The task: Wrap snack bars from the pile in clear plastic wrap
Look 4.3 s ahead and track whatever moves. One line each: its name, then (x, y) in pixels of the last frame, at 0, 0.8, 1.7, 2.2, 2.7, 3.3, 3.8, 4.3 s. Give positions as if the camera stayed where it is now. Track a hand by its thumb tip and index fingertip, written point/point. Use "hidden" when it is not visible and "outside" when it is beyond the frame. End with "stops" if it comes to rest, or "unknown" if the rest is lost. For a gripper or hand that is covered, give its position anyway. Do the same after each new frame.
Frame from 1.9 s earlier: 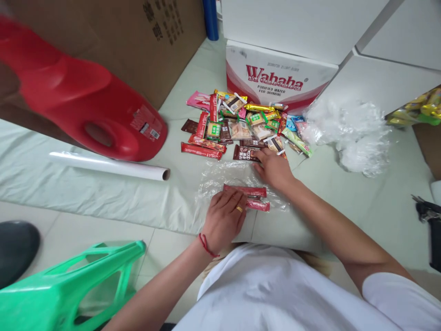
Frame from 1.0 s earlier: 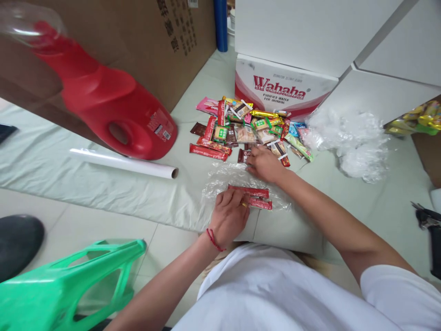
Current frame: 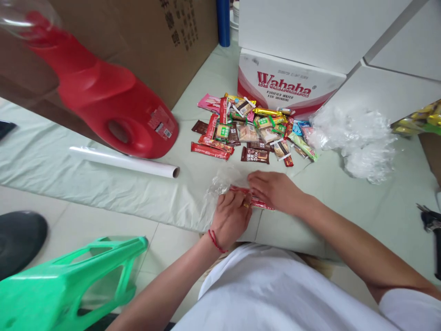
pair of red snack bars: (253, 198) (242, 200) (240, 195) (240, 190) (237, 189) (237, 188) (243, 186) (249, 183)
clear plastic wrap sheet: (238, 188) (246, 201) (235, 197) (233, 194) (232, 191) (237, 189) (247, 186) (258, 182)
right hand: (251, 189)/(248, 190) (246, 215)/(227, 213) (251, 207)/(225, 199) (248, 205)/(224, 206) (248, 202)/(226, 205) (241, 204)/(225, 199) (254, 180)/(246, 178) (267, 178)/(270, 178)

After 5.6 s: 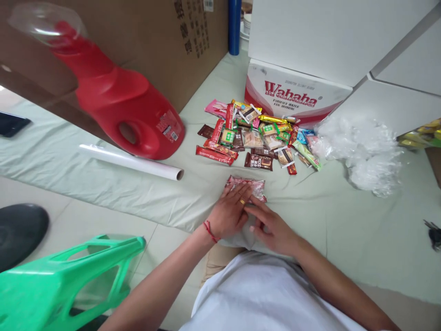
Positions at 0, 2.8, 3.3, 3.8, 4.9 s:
pair of red snack bars: (248, 189) (404, 152) (406, 141) (423, 139) (423, 139)
clear plastic wrap sheet: (250, 189) (404, 152) (406, 141) (423, 139) (423, 139)
right hand: (252, 226)/(242, 212) (400, 157)/(409, 149) (424, 135)/(419, 135) (347, 160)/(350, 156) (318, 184)/(319, 183)

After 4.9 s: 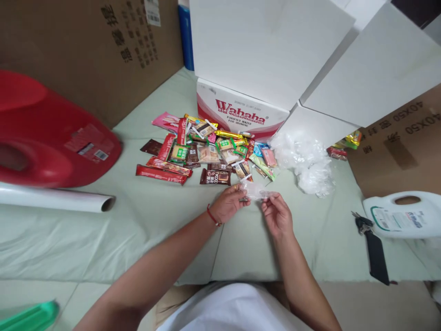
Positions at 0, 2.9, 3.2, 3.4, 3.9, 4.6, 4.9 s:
clear plastic wrap sheet: (255, 191) (262, 209) (261, 210) (261, 209) (272, 218) (256, 209) (254, 212)
long red snack packet: (161, 175) (166, 156) (194, 149) (209, 145) (204, 150) stops
red and brown snack packet: (170, 166) (167, 177) (192, 185) (200, 197) (193, 189) stops
left hand: (248, 194)/(243, 193) (131, 151)/(133, 147) (171, 147)/(179, 148) (188, 150)/(189, 148) (241, 195)/(241, 209) (243, 197)/(241, 204) (247, 201)/(240, 200)
right hand: (270, 197)/(271, 196) (277, 215)/(276, 215) (276, 215)/(275, 215) (278, 216)/(278, 216) (296, 221)/(294, 218) (279, 210)/(281, 212) (280, 206)/(281, 206)

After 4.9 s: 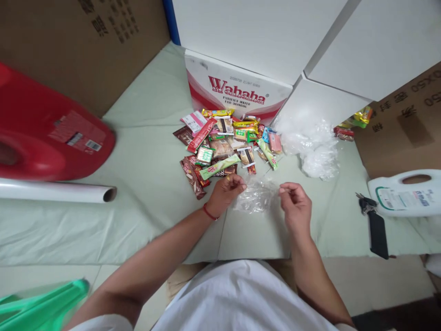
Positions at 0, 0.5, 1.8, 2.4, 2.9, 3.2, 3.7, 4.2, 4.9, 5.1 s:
clear plastic wrap sheet: (257, 196) (251, 197) (271, 209) (275, 214) (279, 203) (277, 206) (276, 200) (272, 199) (263, 204) (263, 214)
left hand: (249, 185)/(242, 184) (251, 195)/(246, 194) (238, 188)/(238, 175) (253, 209)/(252, 210) (262, 197)/(260, 201) (261, 203)/(260, 208) (272, 212)/(270, 220) (273, 225)/(269, 230) (256, 209)/(250, 212) (250, 209)/(245, 213)
right hand: (284, 189)/(284, 189) (255, 183)/(256, 190) (296, 255)/(295, 260) (312, 225)/(302, 238) (294, 233)/(292, 238) (310, 214)/(305, 227) (286, 235)/(282, 238) (293, 214)/(310, 204) (270, 244)/(264, 234) (286, 198)/(291, 190)

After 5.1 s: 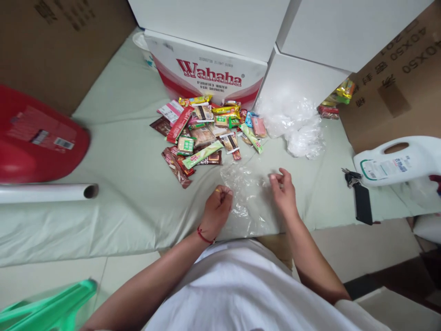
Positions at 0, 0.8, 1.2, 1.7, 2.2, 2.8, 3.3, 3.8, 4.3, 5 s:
clear plastic wrap sheet: (248, 195) (244, 198) (260, 194) (271, 198) (276, 201) (260, 194) (237, 204) (230, 205) (248, 202) (242, 201)
left hand: (234, 191)/(230, 196) (203, 208)/(196, 201) (240, 190)/(225, 176) (247, 187)/(248, 187) (266, 217)/(250, 183) (229, 200)/(226, 204) (192, 234)/(192, 245) (167, 253)/(161, 256) (240, 215)/(244, 201) (208, 205)/(206, 192)
right hand: (269, 177)/(275, 170) (269, 170)/(273, 176) (273, 170)/(274, 176) (283, 170)/(282, 174) (272, 160)/(272, 164) (271, 147)/(273, 150) (227, 158)/(230, 162) (204, 167)/(209, 169) (216, 163)/(218, 164) (222, 160)/(222, 157)

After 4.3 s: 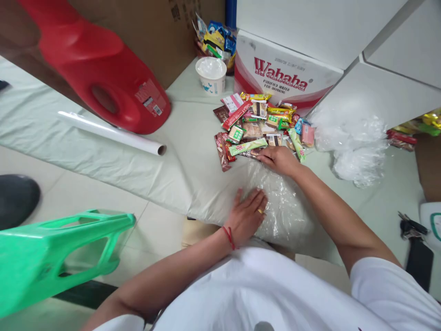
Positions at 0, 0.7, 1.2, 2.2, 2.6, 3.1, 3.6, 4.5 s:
clear plastic wrap sheet: (276, 204) (270, 202) (270, 203) (267, 203) (271, 208) (271, 205) (270, 201) (264, 207)
left hand: (264, 214)/(271, 202) (239, 193)/(239, 181) (238, 200)/(239, 184) (239, 194)/(238, 184) (245, 200)/(240, 182) (249, 205)/(238, 179) (246, 209)/(255, 196) (245, 192)/(248, 176)
right hand: (257, 157)/(257, 159) (263, 156)/(262, 153) (267, 192)/(262, 192) (274, 179)/(274, 169) (275, 185)/(269, 180) (263, 172)/(259, 171) (249, 151)/(250, 154) (253, 172)/(250, 157)

